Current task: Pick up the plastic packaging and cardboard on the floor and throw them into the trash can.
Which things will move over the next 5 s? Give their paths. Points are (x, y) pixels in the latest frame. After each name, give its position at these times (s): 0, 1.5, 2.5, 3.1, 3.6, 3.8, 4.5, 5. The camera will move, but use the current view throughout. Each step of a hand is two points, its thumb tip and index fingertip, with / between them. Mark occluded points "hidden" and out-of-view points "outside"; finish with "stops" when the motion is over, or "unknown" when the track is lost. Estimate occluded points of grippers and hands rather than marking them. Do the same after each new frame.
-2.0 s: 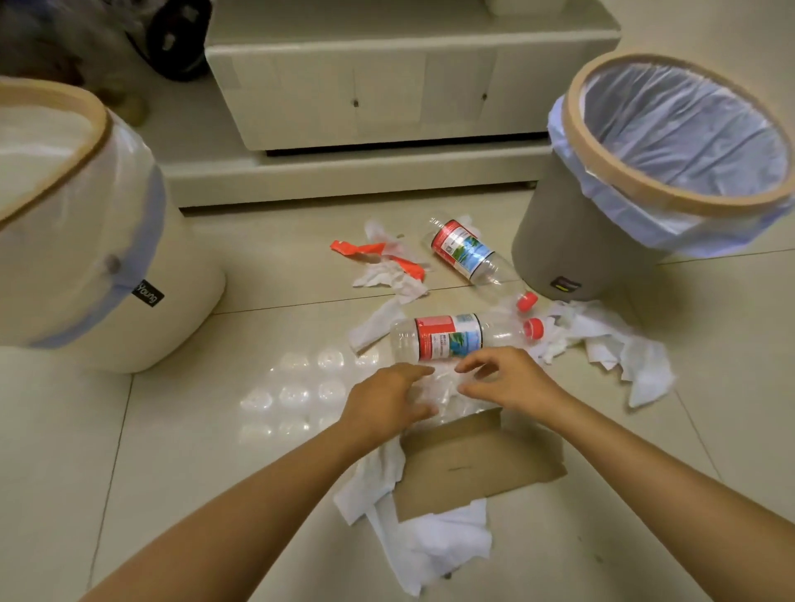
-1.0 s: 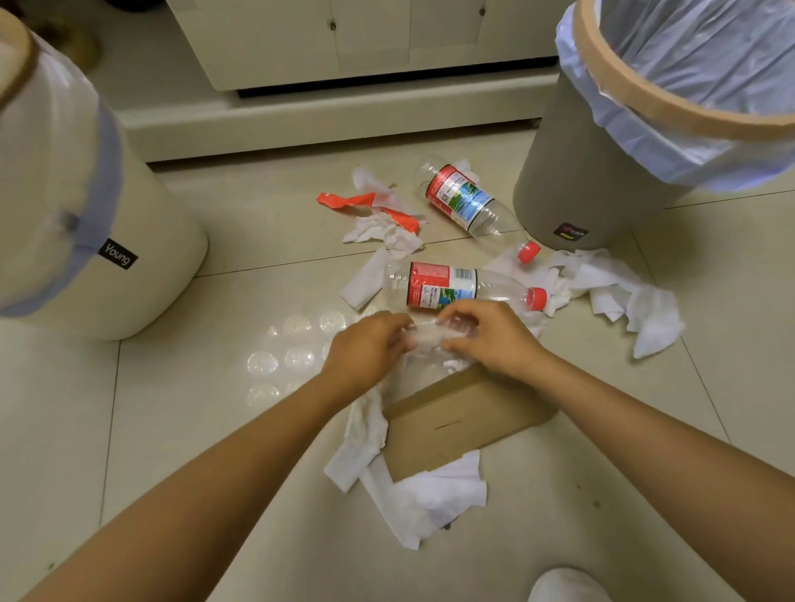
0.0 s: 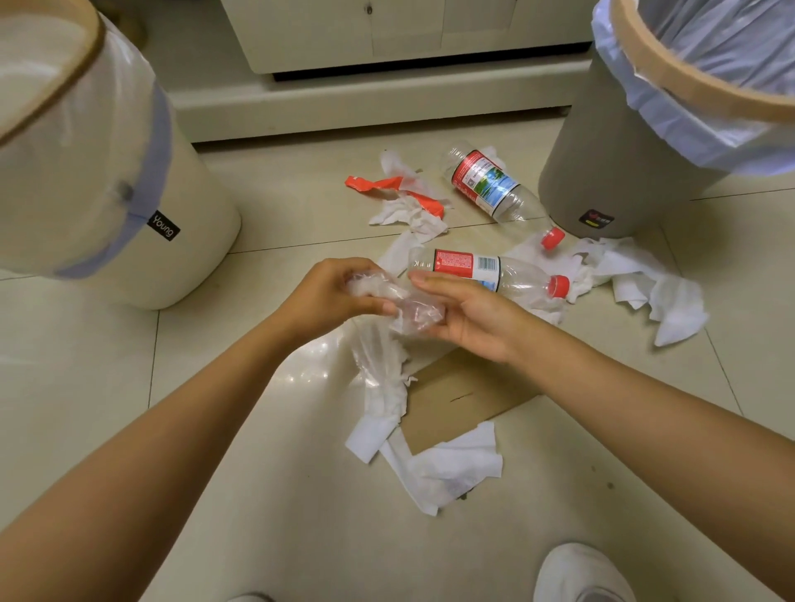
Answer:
clear plastic packaging: (397, 310) (355, 386) (321, 403) (314, 397) (305, 406) (305, 406) (175, 334) outside
large brown cardboard piece: (460, 397) (474, 377) (468, 354) stops
white tissue sheets: (425, 462) (425, 462) (439, 473) (363, 349) (377, 427) (385, 438) (303, 294) (10, 63)
small dark cardboard scrap: hidden hidden hidden (423, 451) (422, 463) (434, 453) (330, 322) (22, 137)
left hand: (402, 309)/(396, 287) (355, 394)/(347, 366) (317, 414)/(324, 380) (310, 408)/(316, 373) (302, 417)/(308, 381) (302, 417)/(308, 384) (205, 348)/(192, 307) outside
right hand: (413, 284)/(398, 279) (444, 451)/(422, 406) (442, 454)/(418, 455) (382, 331)/(373, 322) (434, 472)/(365, 429) (431, 443)/(387, 433) (327, 315)/(291, 293) (5, 101)/outside

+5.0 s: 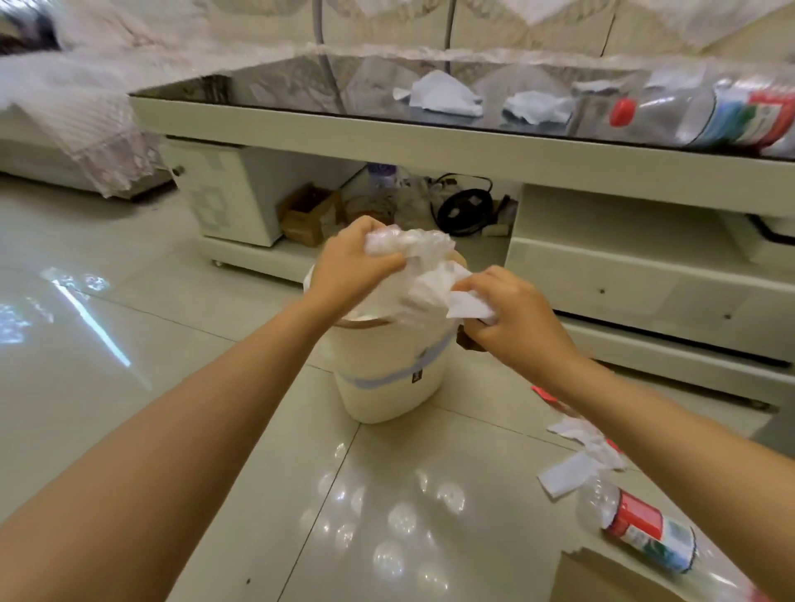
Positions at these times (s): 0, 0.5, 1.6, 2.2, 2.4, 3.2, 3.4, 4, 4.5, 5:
clear plastic packaging: (400, 254) (361, 275) hidden hidden hidden hidden hidden hidden hidden hidden
white tissue sheets: (450, 292) (402, 238) (391, 302) stops
small dark cardboard scrap: (468, 338) (413, 279) hidden hidden hidden hidden hidden hidden hidden hidden
tissue bunch with orange strip: (576, 437) (576, 437) (576, 437) (576, 437) (576, 437) (592, 451) (594, 462) (594, 468) (580, 467) (563, 499)
small white tissue scrap: (683, 419) (683, 419) (683, 419) (683, 419) (683, 419) (683, 419) (683, 417) (678, 449) (724, 494) (738, 568)
left hand: (409, 255)/(395, 237) (357, 246)/(331, 229) (495, 335)/(496, 323) (578, 468)/(603, 396) (580, 475)/(619, 408) (591, 459)/(593, 446) (592, 464)/(597, 450) (596, 478)/(590, 451) (588, 474)/(574, 450) (571, 511)/(557, 492)
right hand: (462, 317)/(449, 292) (411, 253)/(403, 230) (499, 427)/(492, 397) (625, 490)/(613, 458) (626, 480)/(618, 451) (688, 419)/(679, 404) (684, 435)/(674, 399) (678, 455)/(665, 448) (705, 495)/(698, 483) (748, 581)/(706, 538)

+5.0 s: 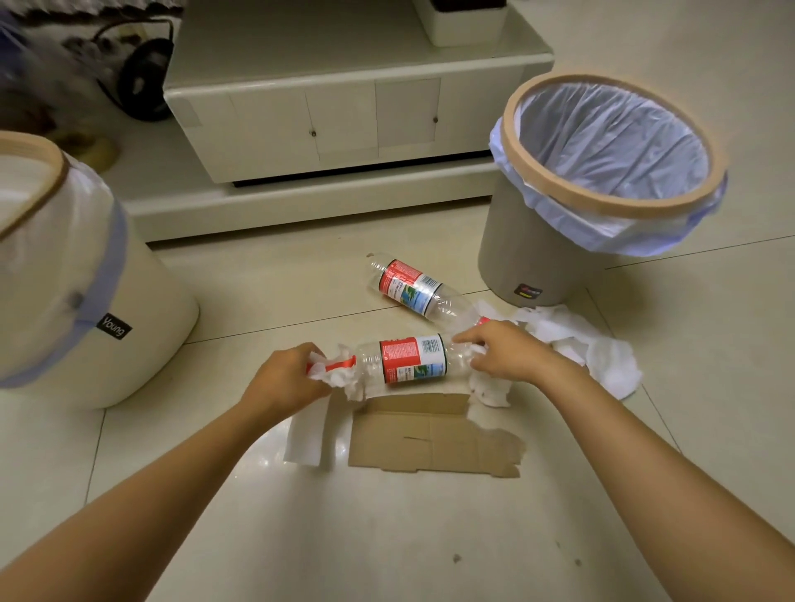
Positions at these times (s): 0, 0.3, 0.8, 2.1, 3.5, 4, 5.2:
large brown cardboard piece: (431, 438) (431, 438) (453, 451) (330, 397) outside outside outside
tissue bunch with orange strip: (335, 371) (359, 399) (408, 426) (269, 385) outside outside hidden
small white tissue scrap: (472, 351) (499, 358) (504, 375) (426, 339) outside hidden hidden
crumpled white tissue wad: (491, 391) (491, 388) (485, 380) (414, 342) outside outside hidden
left hand: (339, 380)/(326, 369) (366, 401)/(359, 388) (412, 432)/(415, 391) (251, 382)/(259, 358) outside outside (21, 174)/(26, 169)
right hand: (478, 358)/(451, 339) (491, 364)/(479, 361) (502, 391)/(489, 361) (428, 356)/(419, 336) outside outside (103, 198)/(103, 182)

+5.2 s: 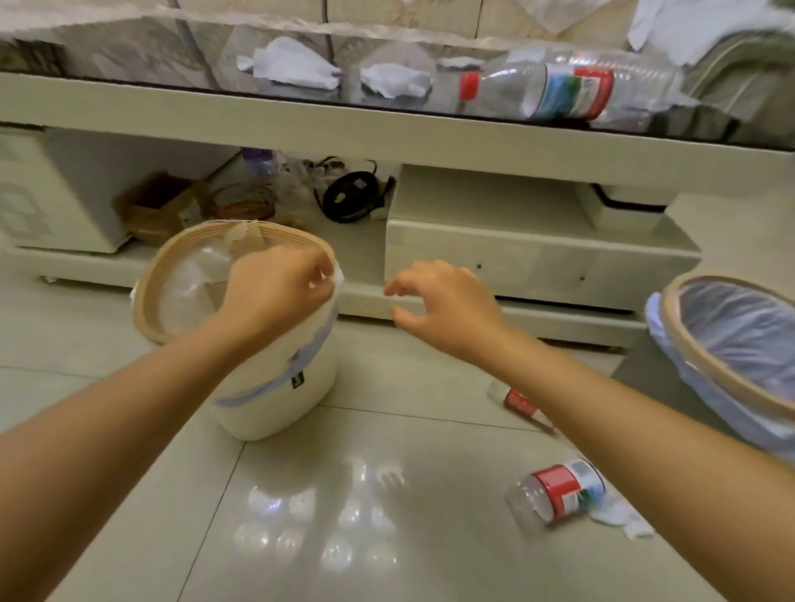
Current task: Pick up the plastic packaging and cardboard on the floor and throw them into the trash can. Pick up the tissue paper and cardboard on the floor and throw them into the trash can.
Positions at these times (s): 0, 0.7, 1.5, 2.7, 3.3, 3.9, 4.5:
large white tissue: (742, 557) (742, 557) (753, 553) (726, 551) (654, 538) (592, 525) (545, 404)
torn white tissue: (621, 513) (621, 513) (621, 513) (647, 501) (577, 500) (529, 504) (416, 400)
left hand: (334, 272)/(330, 267) (555, 469)/(556, 446) (560, 476)/(562, 452) (649, 515)/(657, 499) (599, 515)/(594, 498) (555, 502)/(554, 490) (458, 381)/(454, 370)
right hand: (388, 303)/(383, 289) (628, 501)/(620, 481) (689, 540)/(691, 507) (669, 533)/(670, 544) (633, 550)/(629, 544) (595, 536)/(594, 529) (533, 393)/(538, 390)

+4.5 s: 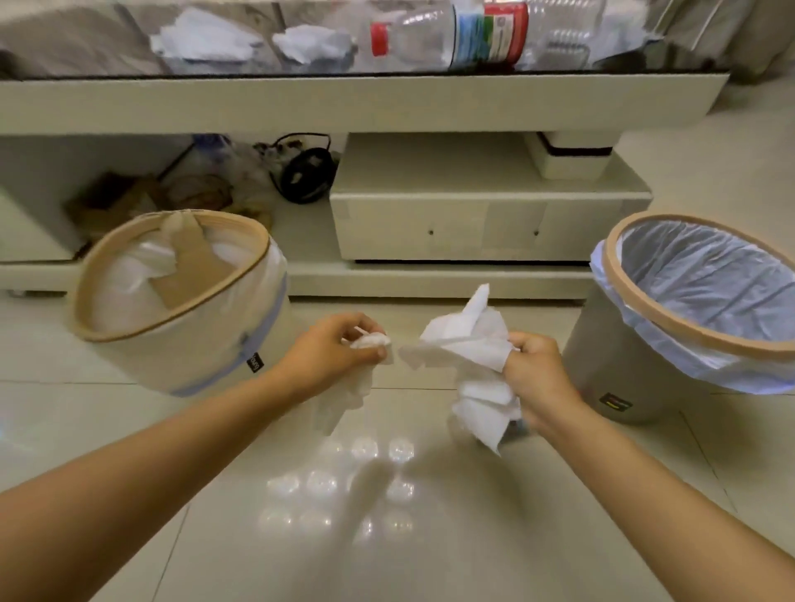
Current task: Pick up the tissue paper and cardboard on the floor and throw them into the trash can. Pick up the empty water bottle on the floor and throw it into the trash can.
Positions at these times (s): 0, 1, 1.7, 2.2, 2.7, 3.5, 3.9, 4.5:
large brown cardboard piece: (193, 263) (193, 263) (171, 238) (185, 235) (228, 243) (219, 255) stops
large white tissue: (475, 360) (141, 248) (159, 278) (154, 295) (172, 295) (205, 294) hidden hidden
torn white tissue: (358, 370) (157, 302) (157, 302) hidden hidden hidden hidden hidden
small red-capped water bottle: (485, 346) (485, 346) (485, 346) (485, 346) (485, 346) (485, 346) (485, 346) (484, 364)
left hand: (390, 347)/(387, 337) (110, 220)/(129, 219) (110, 239)/(126, 241) (164, 274)/(161, 242) (205, 285)/(211, 271) (433, 301)/(426, 277) (482, 349)/(489, 312) (485, 386)/(476, 342)
right hand: (467, 351)/(470, 347) (227, 233)/(207, 237) (175, 290)/(212, 300) (180, 288)/(167, 256) (205, 304)/(212, 294) (474, 348)/(470, 346) (529, 396)/(513, 363) (526, 426)/(507, 380)

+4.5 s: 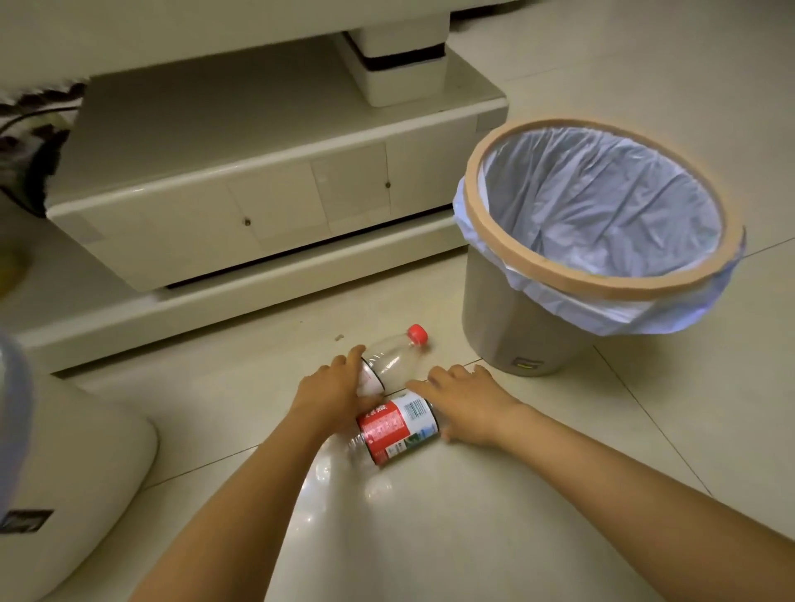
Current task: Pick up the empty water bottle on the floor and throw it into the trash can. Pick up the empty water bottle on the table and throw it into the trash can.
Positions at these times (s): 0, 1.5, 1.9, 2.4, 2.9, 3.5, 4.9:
small red-capped water bottle: (404, 425) (573, 137) (681, 117) (569, 232) (560, 244) (572, 211) (572, 211)
small red-capped water bottle: (379, 366) (419, 89) (578, 65) (533, 206) (522, 229) (520, 200) (520, 200)
left hand: (386, 395)/(363, 342) (477, 106)/outside (626, 90)/(561, 19) (550, 220)/(507, 177) (533, 203)/(501, 167) (512, 182)/(494, 152) outside
right hand: (442, 430)/(408, 379) outside outside (582, 197)/(567, 172) (573, 197)/(551, 169) (530, 170)/(520, 139) outside

